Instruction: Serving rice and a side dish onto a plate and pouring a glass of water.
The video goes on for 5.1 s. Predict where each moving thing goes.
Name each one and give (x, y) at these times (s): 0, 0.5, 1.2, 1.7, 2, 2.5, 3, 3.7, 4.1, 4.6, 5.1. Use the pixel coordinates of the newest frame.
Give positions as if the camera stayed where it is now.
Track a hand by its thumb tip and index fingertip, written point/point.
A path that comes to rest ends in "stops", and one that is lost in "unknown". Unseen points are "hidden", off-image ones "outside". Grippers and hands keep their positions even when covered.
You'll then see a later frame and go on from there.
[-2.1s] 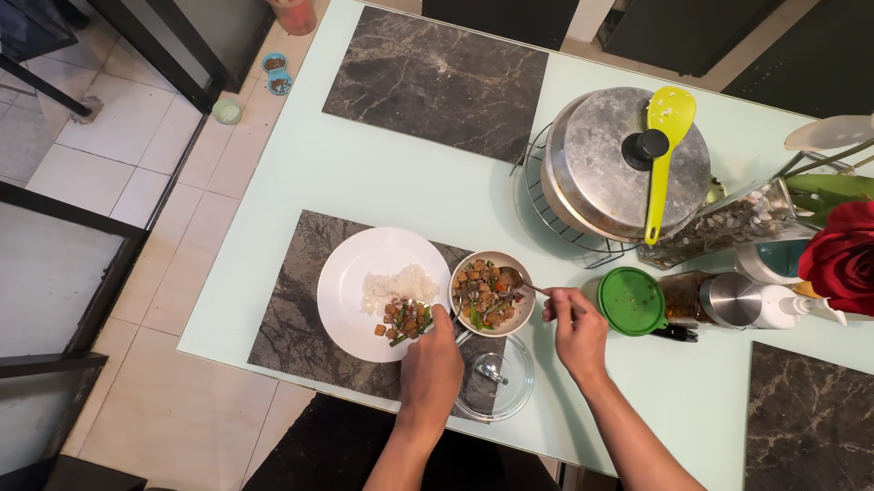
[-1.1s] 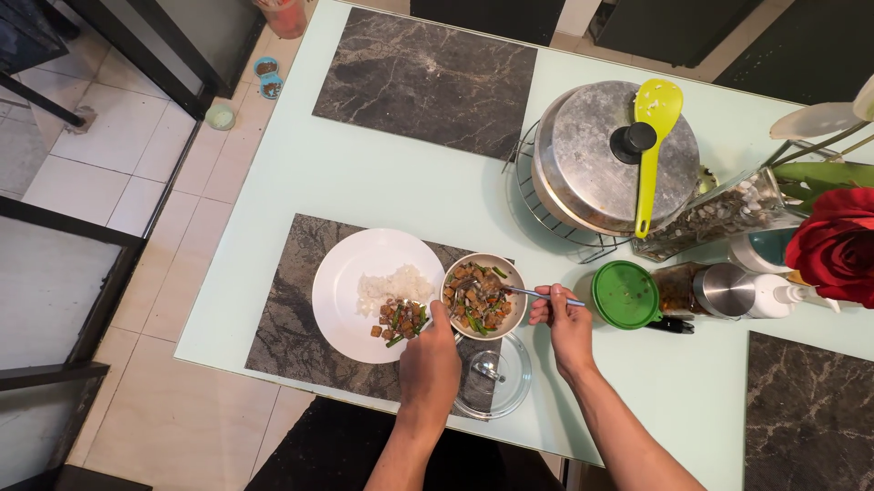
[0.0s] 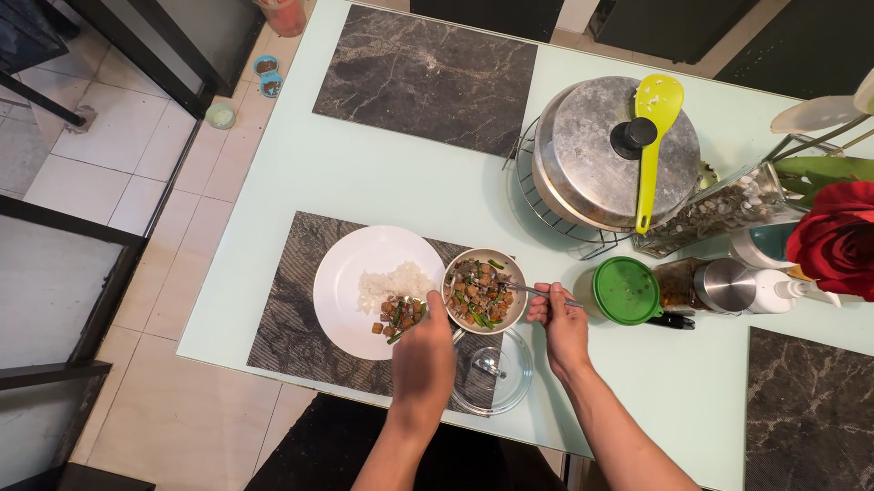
metal spoon: (524, 289) (514, 289) (425, 320) (491, 290) (523, 288) (516, 289) (517, 286) (514, 288) (517, 289) (522, 288) (429, 310)
metal fork: (449, 291) (402, 301) (357, 359) (356, 342) (418, 300) (449, 291) (450, 291) (446, 288) (450, 282) (398, 302) (351, 353)
left hand: (438, 333)/(431, 297) (378, 342)/(386, 343) (346, 399)/(341, 387) (347, 378)/(344, 375) (392, 349)/(402, 359) (441, 343)/(437, 303) (445, 332)/(438, 305) (449, 329)/(441, 303) (447, 320)/(441, 299) (379, 354)/(380, 349) (338, 384)/(329, 382)
right hand: (557, 287)/(536, 289) (562, 292)/(539, 296) (442, 341)/(436, 332) (525, 312)/(511, 304) (539, 310)/(535, 302) (539, 294)/(525, 294) (551, 281)/(530, 286) (548, 284)/(526, 289) (549, 283)/(527, 289) (563, 287)/(539, 291) (455, 309)/(443, 311)

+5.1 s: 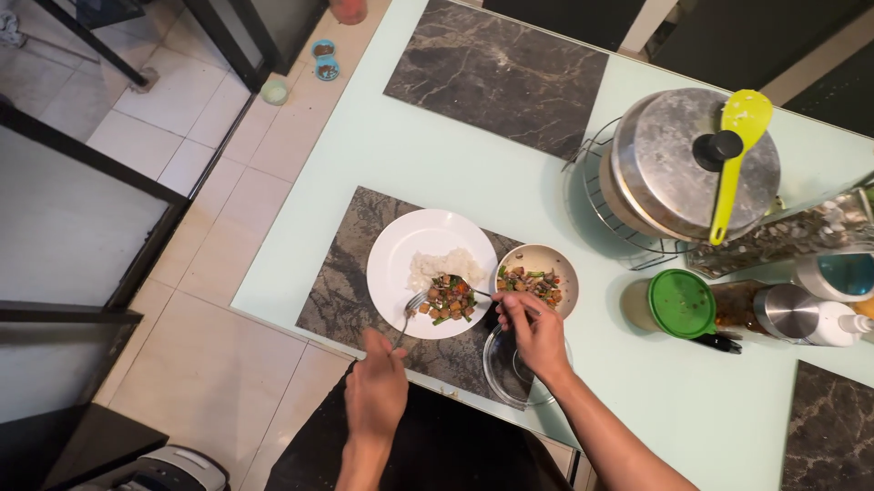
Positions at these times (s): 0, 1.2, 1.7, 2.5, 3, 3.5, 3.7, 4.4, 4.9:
small bowl of stir-fry: (535, 282) (535, 282) (535, 282) (535, 282) (535, 282) (535, 282) (535, 282) (557, 297) (608, 307)
round glass lid: (520, 364) (520, 364) (520, 364) (520, 364) (520, 364) (520, 364) (520, 364) (544, 373) (629, 394)
metal spoon: (485, 295) (461, 316) (456, 330) (415, 305) (411, 298) (410, 292) (410, 293) (417, 295) (417, 295)
metal fork: (406, 325) (403, 318) (409, 322) (381, 296) (390, 289) (393, 288) (394, 289) (400, 296) (400, 296)
left hand: (391, 352)/(382, 349) (389, 344)/(377, 341) (396, 347)/(383, 344) (375, 317)/(367, 310) (388, 316)/(382, 313) (388, 315)/(380, 311) (388, 315)/(380, 311) (521, 305)/(508, 293) (563, 313)/(557, 304)
right hand: (512, 296)/(497, 298) (492, 355)/(483, 343) (477, 367)/(470, 356) (412, 339)/(415, 317) (398, 345)/(408, 310) (402, 354)/(407, 311) (403, 357)/(408, 309) (546, 381)/(556, 372) (640, 402)/(653, 399)

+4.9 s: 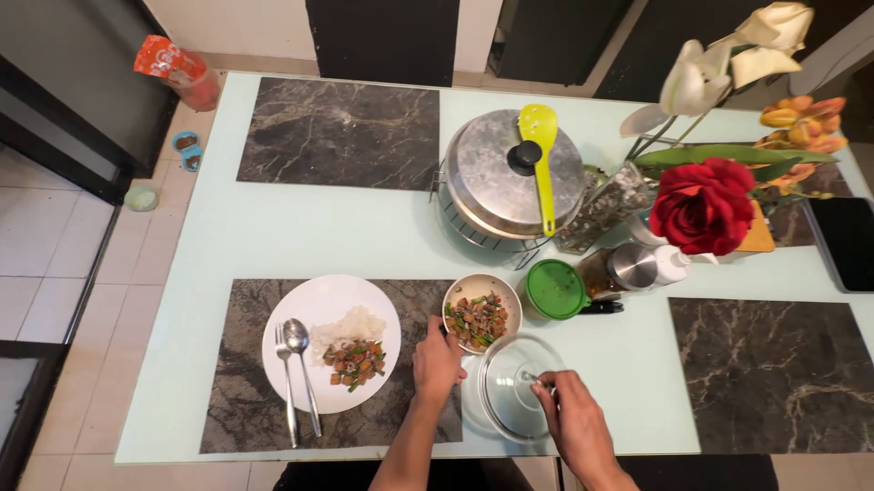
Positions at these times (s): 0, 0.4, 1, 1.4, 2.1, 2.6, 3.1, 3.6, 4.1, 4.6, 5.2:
white dinner plate: (332, 342) (332, 342) (332, 342) (332, 342) (332, 342) (340, 337) (394, 385) (622, 388) (728, 363) (751, 361) (763, 357)
round glass lid: (526, 385) (491, 321) (485, 306) (486, 309) (494, 299) stops
left hand: (451, 333)/(446, 326) (463, 342)/(446, 323) (454, 334)/(441, 318) (443, 328)/(446, 323) (271, 364)/(262, 365) (284, 379)/(278, 366) (329, 443)/(320, 424) (562, 430)/(547, 409) (674, 388)/(665, 373) (699, 384)/(693, 372) (708, 375)/(691, 362)
right hand: (534, 389)/(544, 381) (501, 324)/(510, 317) (488, 300)/(498, 295) (488, 304)/(499, 300) (408, 337)/(413, 327) (404, 325)/(404, 316) (471, 357)/(462, 343) (679, 371)/(663, 355) (778, 368)/(767, 355) (799, 370)/(789, 359) (805, 350)/(800, 336)

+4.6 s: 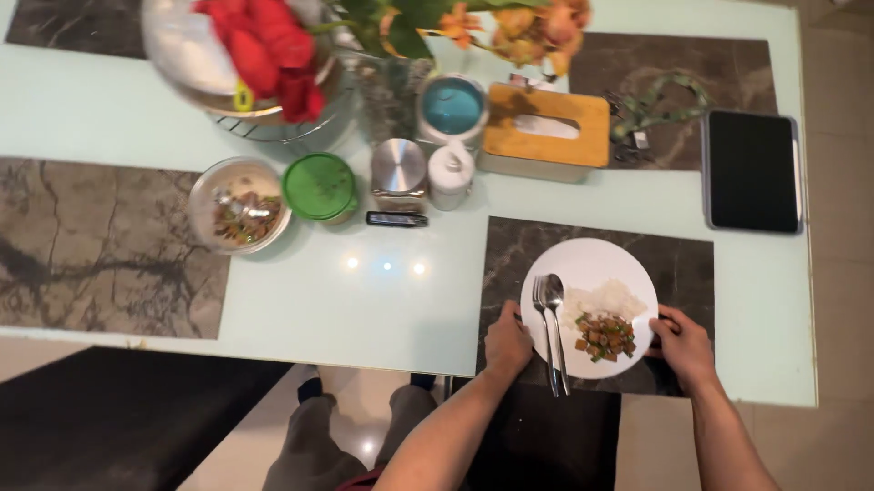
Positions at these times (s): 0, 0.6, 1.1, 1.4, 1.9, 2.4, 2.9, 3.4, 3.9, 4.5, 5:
white dinner plate: (589, 308) (597, 304) (594, 305) (587, 304) (571, 328) (571, 328) hidden hidden hidden hidden hidden
left hand: (523, 328)/(520, 316) (531, 320)/(522, 304) (530, 331)/(521, 301) (528, 337)/(516, 305) (427, 340)/(408, 296) outside/(18, 487) outside outside outside outside unknown
right hand: (656, 323)/(654, 311) (663, 301)/(668, 285) (663, 292)/(662, 281) (659, 287)/(659, 276) (616, 262)/(627, 239) (246, 366)/(265, 321) outside outside outside outside outside

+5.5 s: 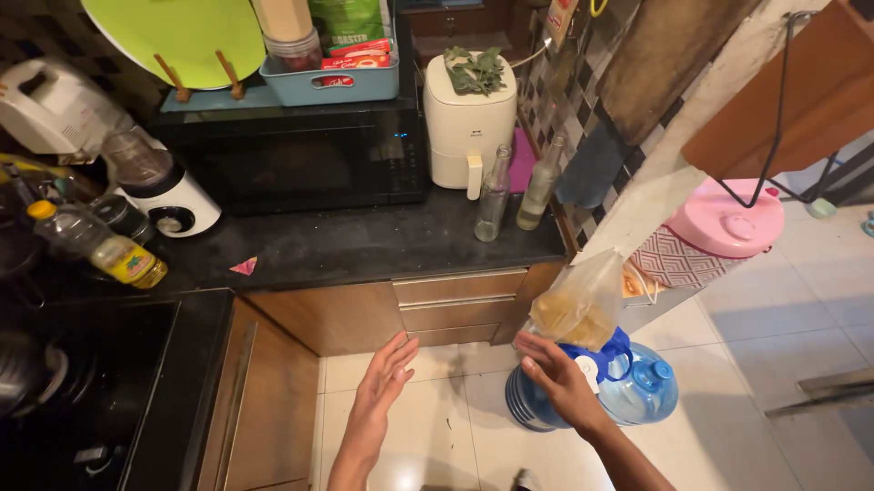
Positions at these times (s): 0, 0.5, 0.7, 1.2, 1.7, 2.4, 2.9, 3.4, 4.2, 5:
wooden drawer with white interior: (452, 334) (452, 334) (452, 334) (452, 334) (420, 306) (418, 335) (407, 329) (399, 298) stops
clear glass mug: hidden hidden hidden hidden hidden (381, 300) (381, 300) (381, 300) (389, 291) (429, 287)
left hand: (401, 365)/(405, 332) (406, 384)/(408, 363) (425, 405)/(424, 393) (401, 307)/(399, 304) (383, 309)/(383, 306) (380, 356)/(381, 351) (378, 368)/(378, 362) (380, 372)/(379, 364) (381, 353)/(380, 344) (451, 315)/(411, 273)
right hand: (523, 362)/(519, 334) (516, 369)/(512, 358) (499, 381)/(495, 379) (440, 268)/(436, 271) (430, 271)/(424, 275) (446, 356)/(441, 363) (433, 373)/(438, 389) (428, 328)/(420, 300) (396, 313)/(390, 285) (434, 336)/(445, 284)

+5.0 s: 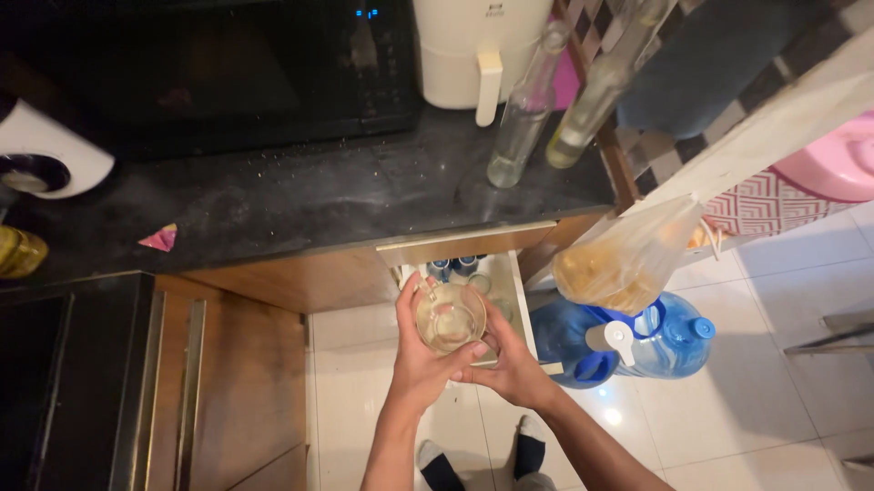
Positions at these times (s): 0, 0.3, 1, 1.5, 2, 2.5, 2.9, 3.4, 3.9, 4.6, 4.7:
wooden drawer with white interior: (481, 316) (481, 316) (449, 296) (429, 268) (437, 236) (428, 228) (520, 272) stops
clear glass mug: (449, 316) (457, 300) (388, 255) (365, 233) (360, 225) (359, 217) (367, 237) (472, 464) outside outside outside
left hand: (480, 348)/(418, 277) (487, 331)/(424, 258) (421, 290)/(364, 229) (396, 268)/(344, 216) (391, 258)/(338, 213) (391, 250)/(336, 208) (400, 270)/(339, 219) (508, 460)/(390, 374) outside outside outside
right hand: (454, 377)/(468, 292) (468, 341)/(477, 285) (463, 355)/(465, 350) (447, 314)/(446, 313) (444, 261)/(440, 237) (445, 236)/(449, 219) (440, 257)/(449, 218) outside/(470, 367) outside outside outside

